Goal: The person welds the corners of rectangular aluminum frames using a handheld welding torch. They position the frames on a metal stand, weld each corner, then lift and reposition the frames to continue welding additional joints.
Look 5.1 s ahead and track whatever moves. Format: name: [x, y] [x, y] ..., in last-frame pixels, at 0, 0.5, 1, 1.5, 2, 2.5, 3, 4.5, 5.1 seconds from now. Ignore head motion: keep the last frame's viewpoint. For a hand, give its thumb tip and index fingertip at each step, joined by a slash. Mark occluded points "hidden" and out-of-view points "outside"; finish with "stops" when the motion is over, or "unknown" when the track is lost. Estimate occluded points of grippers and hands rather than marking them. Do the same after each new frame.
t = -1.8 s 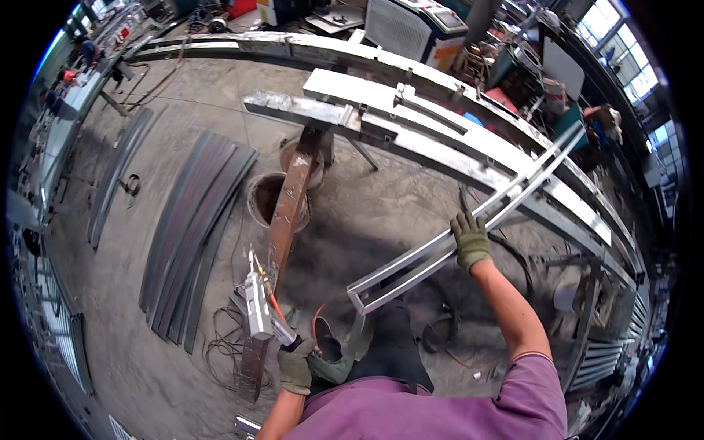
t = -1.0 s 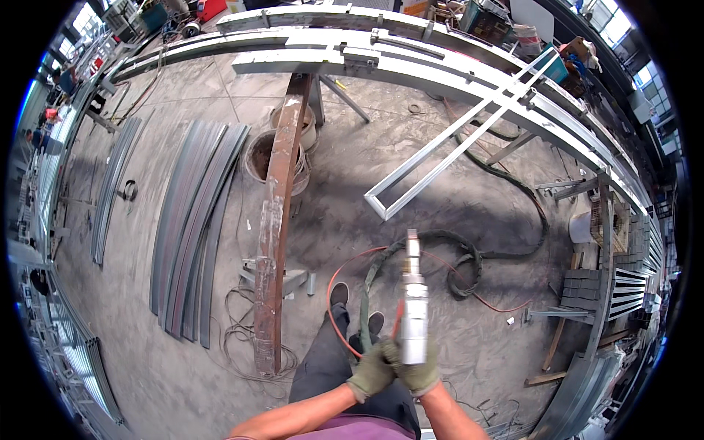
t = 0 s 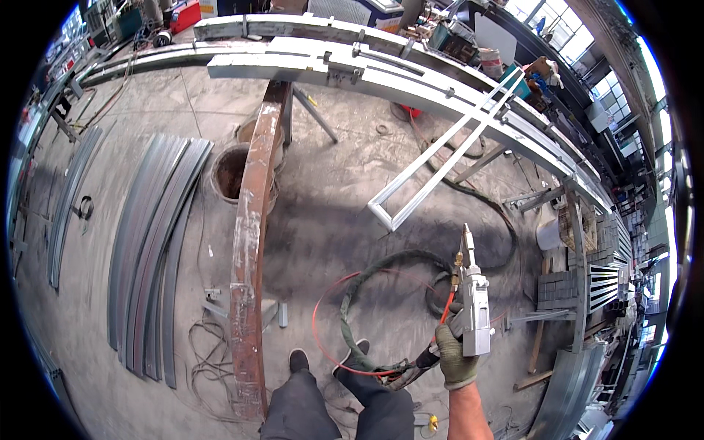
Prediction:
silver handheld welding torch: [474, 306] [434, 275] [437, 274] [445, 287] [452, 306] [435, 301] [435, 298] [431, 292] [431, 292]
long rectangular aluminum frame: [460, 139] [460, 139] [457, 155] [479, 173] [481, 201] stops
left hand: outside [360, 232]/[341, 197] [402, 234]/[387, 187] [435, 231]/[437, 200] [434, 323]/[443, 286] [431, 332]/[442, 283] [418, 333]/[438, 287] [410, 325]/[431, 280] [411, 326]/[432, 282]
right hand: [439, 333]/[452, 309] [410, 291]/[419, 279] [414, 286]/[426, 276] [423, 296]/[438, 286] [428, 309]/[438, 302] [410, 304]/[418, 294] [410, 298]/[416, 294] [408, 294]/[413, 291] [408, 292]/[412, 288]

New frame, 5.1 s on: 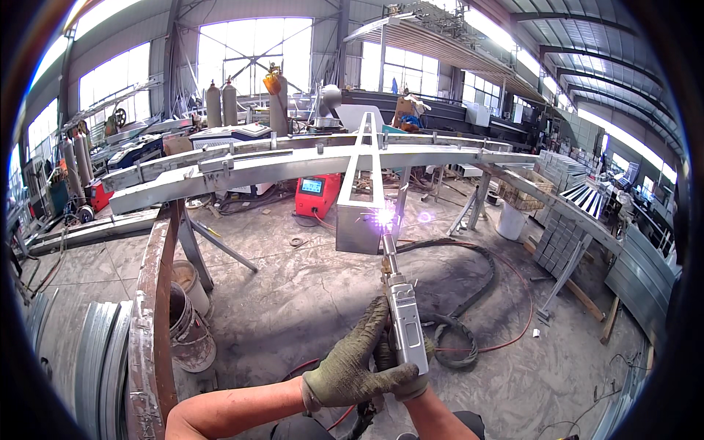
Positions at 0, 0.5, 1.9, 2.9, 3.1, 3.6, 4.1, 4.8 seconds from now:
silver handheld welding torch: [405, 315] [404, 316] [405, 321] [405, 324] [405, 326] stops
left hand: [411, 374]/[391, 297] [413, 376]/[392, 299] [413, 377]/[391, 305] [415, 378]/[389, 308] [415, 379]/[388, 308] [416, 382]/[389, 310] [414, 382]/[390, 315] [415, 384]/[392, 316]

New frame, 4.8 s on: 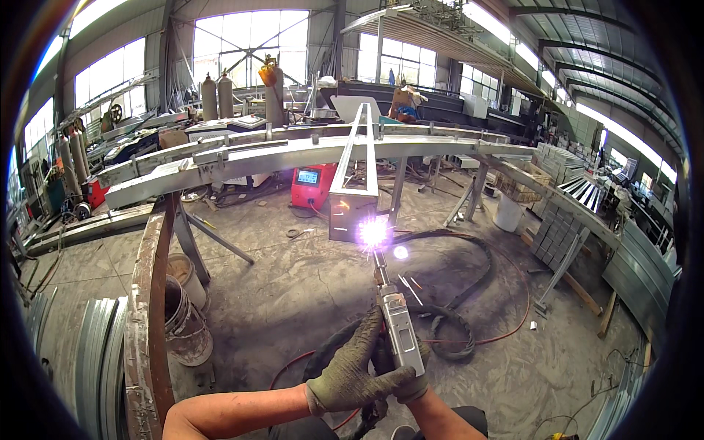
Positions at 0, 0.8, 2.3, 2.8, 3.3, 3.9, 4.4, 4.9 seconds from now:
silver handheld welding torch: [399, 322] [400, 326] [389, 332] [420, 321] [415, 304] [412, 300] stops
left hand: [409, 376]/[386, 307] [409, 377]/[384, 309] [397, 372]/[380, 329] [414, 383]/[390, 309] [422, 359]/[393, 283] [416, 358]/[386, 282] unknown
right hand: [377, 346]/[377, 338] [376, 352]/[378, 346] [368, 360]/[371, 346] [393, 349]/[400, 330] [399, 327]/[393, 321] [398, 324]/[391, 315] [393, 324]/[388, 315] [391, 329]/[388, 316]

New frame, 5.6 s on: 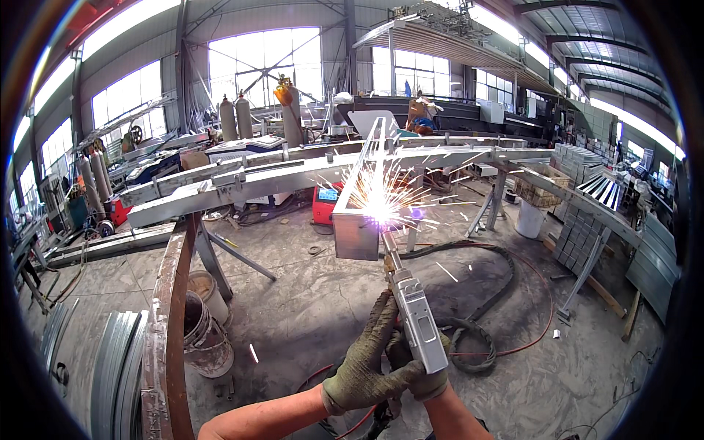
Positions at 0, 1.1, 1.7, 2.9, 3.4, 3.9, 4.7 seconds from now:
silver handheld welding torch: [417, 315] [414, 319] [416, 327] [416, 317] [414, 317] [422, 329] [412, 319]
right hand: [395, 345]/[396, 339] [391, 346]/[393, 343] [397, 358]/[395, 344] [393, 358]/[396, 344] [393, 348]/[394, 346] [407, 353]/[401, 344] [394, 334]/[397, 330]

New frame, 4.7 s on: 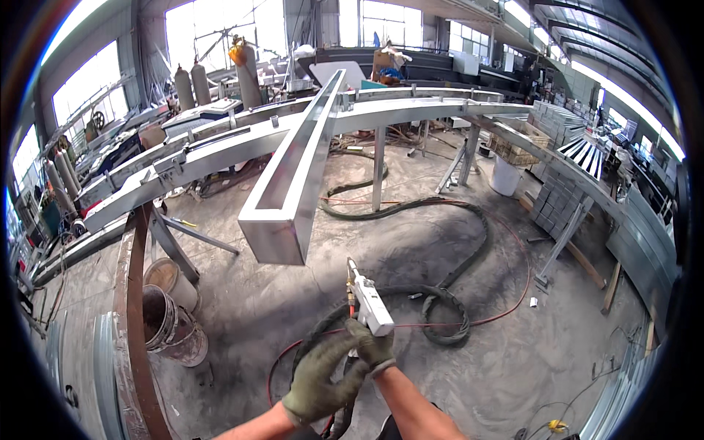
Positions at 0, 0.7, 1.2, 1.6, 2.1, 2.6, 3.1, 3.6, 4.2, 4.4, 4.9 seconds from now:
silver handheld welding torch: [368, 302] [590, 249] [554, 359] [527, 298] [484, 230] [471, 232] [467, 208] [462, 186] [461, 183] [461, 182] [464, 195]
long rectangular aluminum frame: [308, 141] [308, 141] [325, 108] [330, 124] [313, 127] [324, 120] [322, 139] [310, 138] [313, 131] [311, 130] [303, 135]
left hand: [367, 372]/[357, 335] [488, 415]/[469, 371] [336, 205]/[286, 175] [333, 215]/[281, 193] [228, 243]/[207, 214] [272, 160]/[241, 155] [326, 132]/[300, 121] [309, 123]/[294, 130] [313, 123]/[290, 125] [320, 131]/[289, 122] [305, 134]/[282, 130]
right hand: [348, 320]/[353, 315] [599, 277]/[599, 273] [511, 369]/[512, 367] [425, 277]/[430, 282] [424, 248]/[429, 258] [462, 243]/[467, 253] [450, 199]/[456, 211] [444, 182]/[450, 194] [443, 180]/[449, 191] [441, 180]/[448, 191] [445, 194]/[451, 208]

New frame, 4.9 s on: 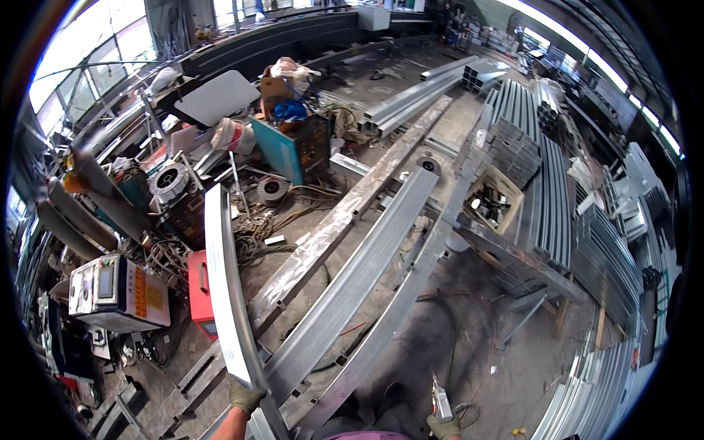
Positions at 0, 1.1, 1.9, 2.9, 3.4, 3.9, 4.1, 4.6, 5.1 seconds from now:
silver handheld welding torch: [441, 401] [448, 401] [448, 419] [435, 438] [450, 423] [486, 408] [507, 399] [536, 374] [537, 369]
long rectangular aluminum frame: [234, 330] [324, 366] [353, 377] [382, 348] [384, 331] [372, 327] [393, 329] [462, 332] [479, 326]
left hand: [263, 392]/[225, 374] [313, 435]/[281, 397] [303, 400]/[310, 363] [315, 354]/[333, 323] [306, 322]/[308, 318] [295, 320]/[289, 296] [344, 328]/[339, 304] [492, 329]/[495, 310] [517, 345]/[526, 326]
right hand: [426, 417]/[430, 416] [435, 416]/[439, 414] [433, 433]/[436, 433] outside [436, 433]/[439, 434] [473, 417]/[475, 415] [495, 405]/[497, 404] [524, 377]/[525, 377] [526, 370]/[529, 369]

